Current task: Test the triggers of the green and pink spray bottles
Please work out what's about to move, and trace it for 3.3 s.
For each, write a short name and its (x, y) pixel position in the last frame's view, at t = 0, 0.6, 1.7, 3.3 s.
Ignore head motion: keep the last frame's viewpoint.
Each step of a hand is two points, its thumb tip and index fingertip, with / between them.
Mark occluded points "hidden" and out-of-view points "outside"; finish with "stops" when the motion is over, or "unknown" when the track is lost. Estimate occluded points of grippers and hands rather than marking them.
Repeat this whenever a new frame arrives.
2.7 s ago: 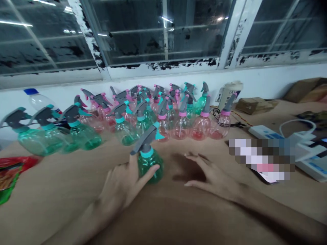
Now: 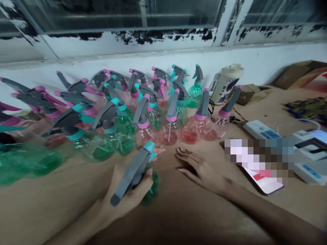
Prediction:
green spray bottle with grey trigger head: hidden (149, 185) (144, 192) (148, 188)

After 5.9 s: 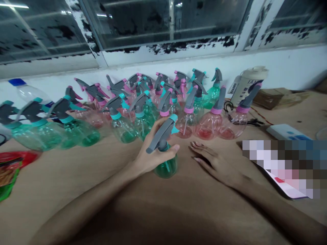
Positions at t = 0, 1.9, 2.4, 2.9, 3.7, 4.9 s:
green spray bottle with grey trigger head: (165, 155) (90, 129) stops
green spray bottle with grey trigger head: (122, 125) (122, 125) (121, 127) (114, 157) (151, 182) (153, 182)
left hand: (177, 146)/(177, 130) (83, 131)/(58, 122) (129, 129)/(113, 123) (123, 162)/(104, 149) (156, 191)/(144, 147) (163, 170)/(168, 155)

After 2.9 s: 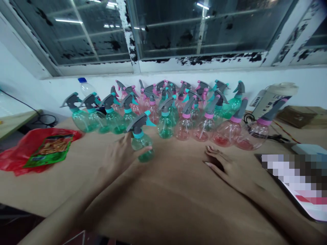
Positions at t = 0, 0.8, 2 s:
green spray bottle with grey trigger head: (142, 142) (173, 165) (176, 163)
left hand: (148, 148)/(135, 136) (177, 172)/(169, 138) (185, 155)/(189, 146)

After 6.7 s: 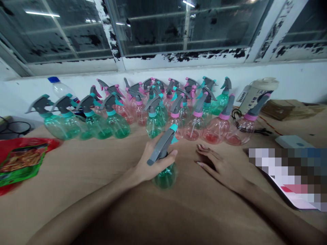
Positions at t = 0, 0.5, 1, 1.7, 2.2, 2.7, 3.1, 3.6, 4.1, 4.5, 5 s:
green spray bottle with grey trigger head: (165, 167) (165, 168) (165, 169) (163, 173) (135, 148) (134, 131) (134, 122) stops
left hand: (176, 152)/(172, 147) (176, 153)/(176, 142) (178, 157)/(179, 144) (170, 176)/(164, 143) (134, 144)/(133, 140) unknown

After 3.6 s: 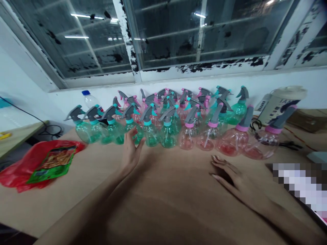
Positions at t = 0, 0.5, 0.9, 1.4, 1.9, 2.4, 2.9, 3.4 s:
green spray bottle with grey trigger head: (168, 132) (168, 132) (168, 132) (167, 131) (169, 145) (205, 176) (210, 178) (202, 170)
left hand: (144, 138)/(136, 127) (150, 138)/(145, 128) (151, 141)/(147, 132) (174, 137)/(160, 130) (174, 152)/(160, 141) (218, 196)/(189, 172) (229, 193)/(220, 153) (206, 158)/(210, 155)
right hand: (217, 177)/(212, 163) (217, 176)/(212, 163) (217, 176)/(212, 162) (217, 175)/(212, 162) (217, 176)/(213, 162) (207, 202)/(215, 164) (207, 205)/(210, 168) (204, 195)/(208, 163)

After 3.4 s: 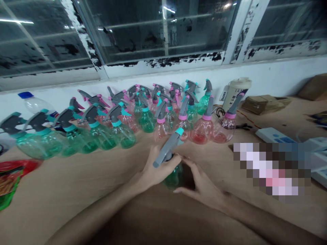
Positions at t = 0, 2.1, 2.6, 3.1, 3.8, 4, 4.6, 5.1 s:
green spray bottle with grey trigger head: (172, 167) hidden (154, 160) stops
right hand: (179, 190)/(181, 158) (182, 168)/(178, 154) stops

